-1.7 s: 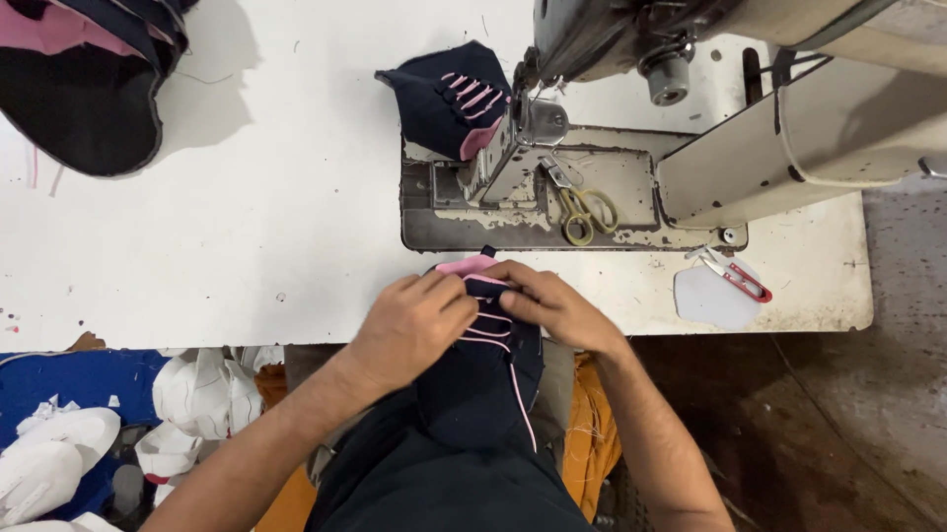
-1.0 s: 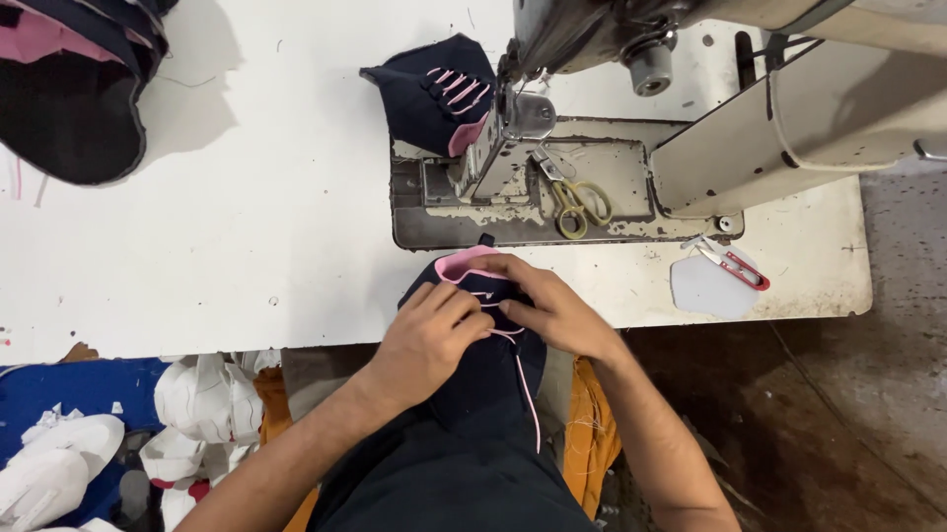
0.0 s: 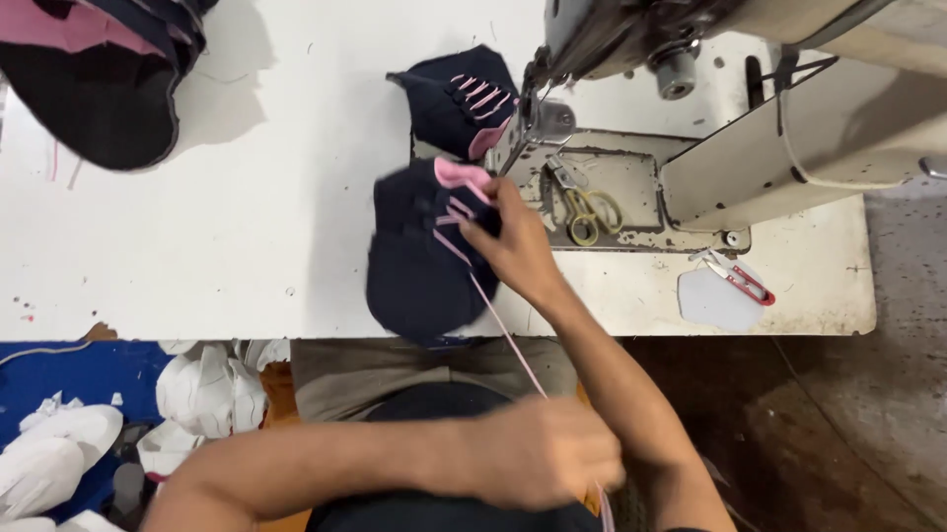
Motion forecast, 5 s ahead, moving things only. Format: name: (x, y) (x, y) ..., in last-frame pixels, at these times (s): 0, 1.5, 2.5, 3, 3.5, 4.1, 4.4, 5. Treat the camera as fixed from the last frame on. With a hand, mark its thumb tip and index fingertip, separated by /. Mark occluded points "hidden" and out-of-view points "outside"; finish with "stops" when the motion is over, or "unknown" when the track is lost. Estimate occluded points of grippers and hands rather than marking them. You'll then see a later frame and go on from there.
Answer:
navy shoe upper with pink laces: (432, 251) (495, 289) (497, 291) (472, 265) (468, 264) (458, 259) (446, 273) (467, 299)
left hand: (580, 467)/(582, 455) (455, 286)/(450, 282) (473, 279)/(468, 266) (548, 412)/(545, 408) (485, 310)/(481, 307) (490, 317)/(493, 299) (541, 399)/(547, 386) (433, 254)/(430, 242)
right hand: (463, 237)/(477, 208) (506, 316)/(541, 271) (498, 322)/(529, 277) (488, 290)/(519, 234) (484, 283)/(511, 217) (510, 256)/(510, 242) (503, 258)/(516, 246) (485, 317)/(503, 274)

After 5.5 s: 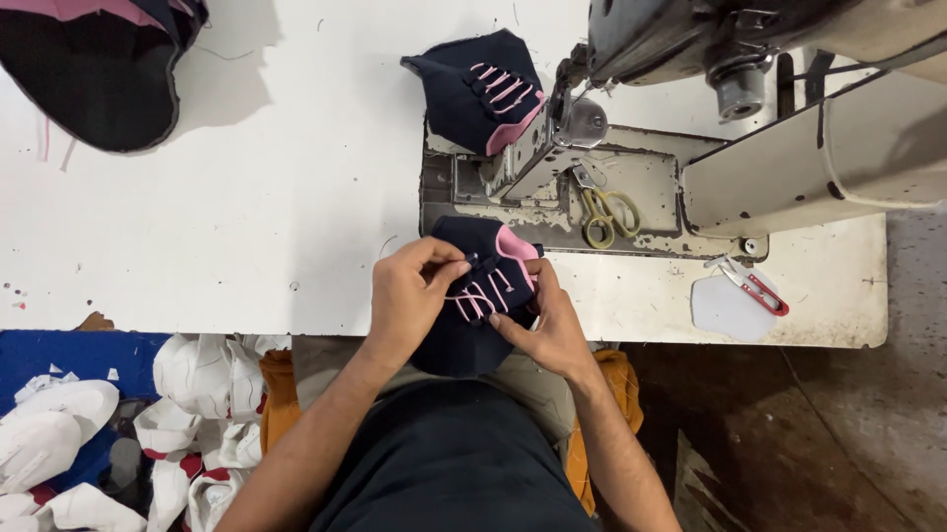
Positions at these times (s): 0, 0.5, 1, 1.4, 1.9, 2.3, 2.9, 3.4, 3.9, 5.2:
navy shoe upper with pink laces: (473, 296) (463, 294) (460, 291) (459, 292) (457, 285) (452, 281) (448, 266) (454, 268) (461, 275) (447, 277)
left hand: (464, 263)/(455, 252) (412, 204)/(422, 214) (504, 330)/(520, 310) (496, 330)/(496, 321) (490, 336)/(490, 325) (503, 327)/(497, 324) (498, 312)/(493, 317) (505, 319)/(501, 312) (476, 315)/(496, 294) (495, 321)/(495, 313)
right hand: (494, 318)/(511, 276) (499, 316)/(514, 257) (504, 283)/(498, 261) (504, 281)/(501, 259) (500, 280)/(498, 265) (501, 274)/(500, 261) (501, 267)/(503, 252) (512, 270)/(506, 254) (515, 273)/(508, 257) (512, 327)/(497, 261)

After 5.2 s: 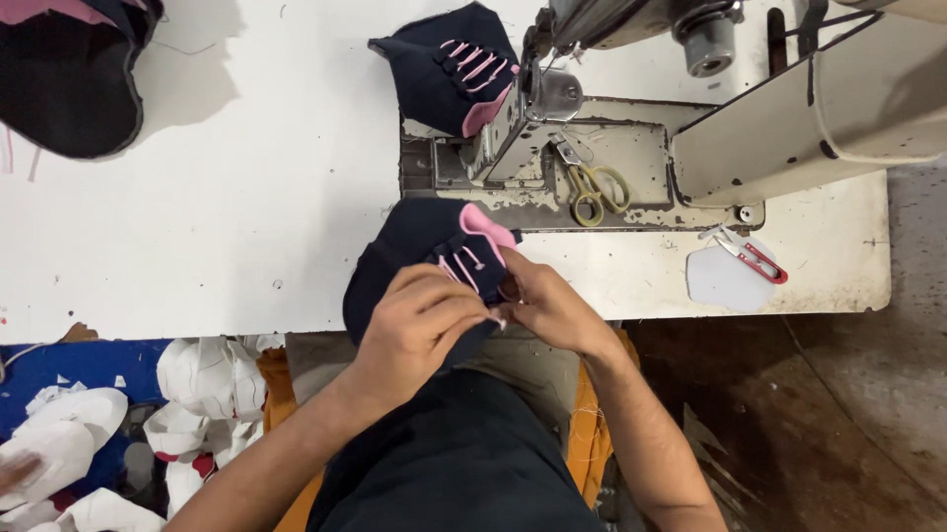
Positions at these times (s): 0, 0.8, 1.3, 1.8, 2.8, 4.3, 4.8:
navy shoe upper with pink laces: (429, 269) (437, 267) (436, 279) (473, 336) (474, 338) (480, 334) (513, 263)
left hand: (478, 311)/(477, 304) (477, 308)/(482, 291) (492, 324)/(503, 307) (481, 303)/(473, 293) (468, 286)/(471, 255) (482, 279)/(470, 257) (514, 188)/(496, 166)
right hand: (502, 314)/(482, 248) (502, 304)/(481, 243) (495, 279)/(480, 255) (503, 299)/(480, 278) (493, 292)/(489, 280) (499, 281)/(497, 271) (538, 190)/(564, 136)

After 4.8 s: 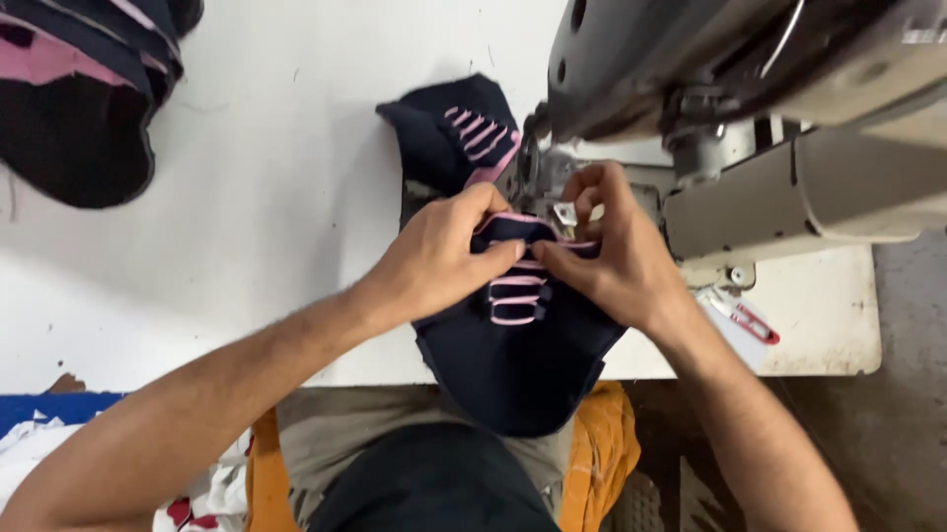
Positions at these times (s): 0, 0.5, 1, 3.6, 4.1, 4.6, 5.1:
navy shoe upper with pink laces: (513, 322) (518, 272) (516, 267) (512, 238) (520, 237) (417, 248) (472, 140)
left hand: (516, 250)/(499, 226) (524, 180)/(513, 168) (510, 166)/(511, 144) (504, 169)/(489, 140) (510, 170)/(493, 137) (414, 228)/(396, 188) (414, 148)/(355, 82)
right hand: (539, 252)/(565, 201) (550, 184)/(546, 166) (547, 177)/(542, 158) unknown

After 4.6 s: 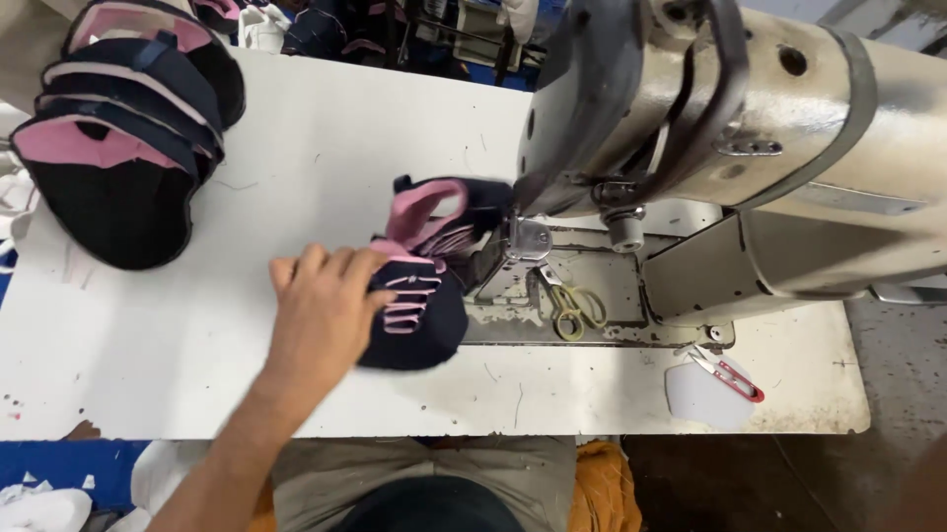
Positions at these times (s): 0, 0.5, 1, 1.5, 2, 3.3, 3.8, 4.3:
navy shoe upper with pink laces: (411, 310) (449, 214) stops
navy shoe upper with pink laces: (451, 214) (451, 214) (461, 193) (343, 132) (364, 176) (307, 151) stops
navy shoe upper with pink laces: (112, 195) (112, 195) (112, 195) (112, 195) (112, 195) (112, 195) (112, 195) (129, 295)
yellow-handled scissors: (565, 301) (565, 301) (556, 311) (522, 397) (396, 343) (568, 318) stops
left hand: (405, 296)/(390, 262) (407, 227)/(359, 177) (444, 198)/(390, 154) (345, 206)/(307, 202) (342, 244)/(295, 258) (245, 83)/(185, 32) (226, 129)/(182, 80) (204, 294)/(105, 277)
right hand: (913, 357)/(921, 345) (707, 326)/(706, 317) (571, 327)/(577, 312) (515, 439)/(501, 430) (452, 348)/(403, 374) (533, 366)/(539, 349) (529, 363)/(535, 352) (538, 365)/(538, 358)

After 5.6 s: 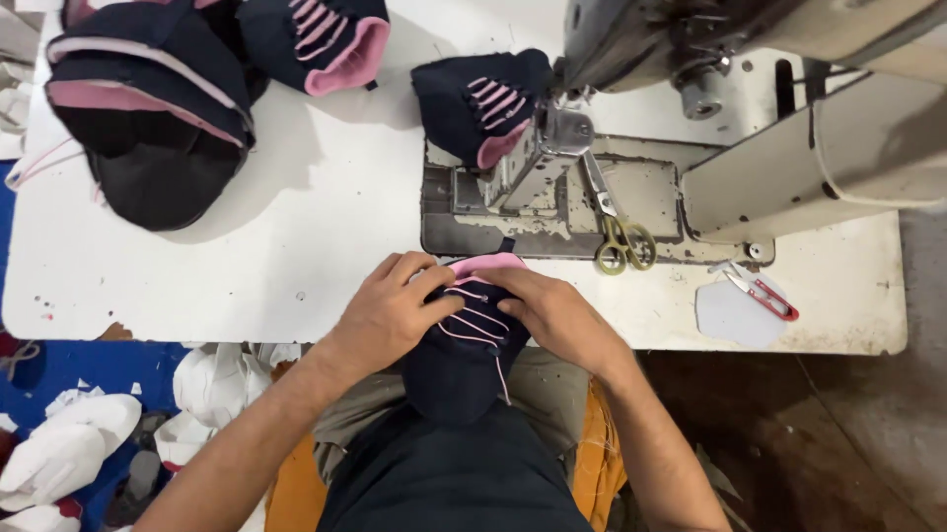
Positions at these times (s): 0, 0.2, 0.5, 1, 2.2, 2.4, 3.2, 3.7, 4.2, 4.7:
navy shoe upper with pink laces: (462, 340) (467, 338) (492, 343) (505, 367) (459, 282) (479, 308) (487, 301) (481, 306) (483, 302) (467, 305)
left hand: (441, 313)/(458, 298) (494, 342)/(495, 334) (496, 311)/(490, 308) (436, 305)/(436, 304) (506, 402)/(531, 388) (316, 119)/(312, 134) (439, 289)/(433, 284) (456, 282)/(452, 266) (442, 271)/(442, 268) (491, 338)/(500, 323)
right hand: (499, 306)/(480, 268) (495, 300)/(475, 267) (506, 311)/(487, 271) (511, 307)/(493, 283) (492, 263)/(505, 229) (505, 293)/(521, 247) (499, 314)/(525, 268) (489, 320)/(516, 270) (493, 318)/(517, 260) (490, 323)/(507, 258)

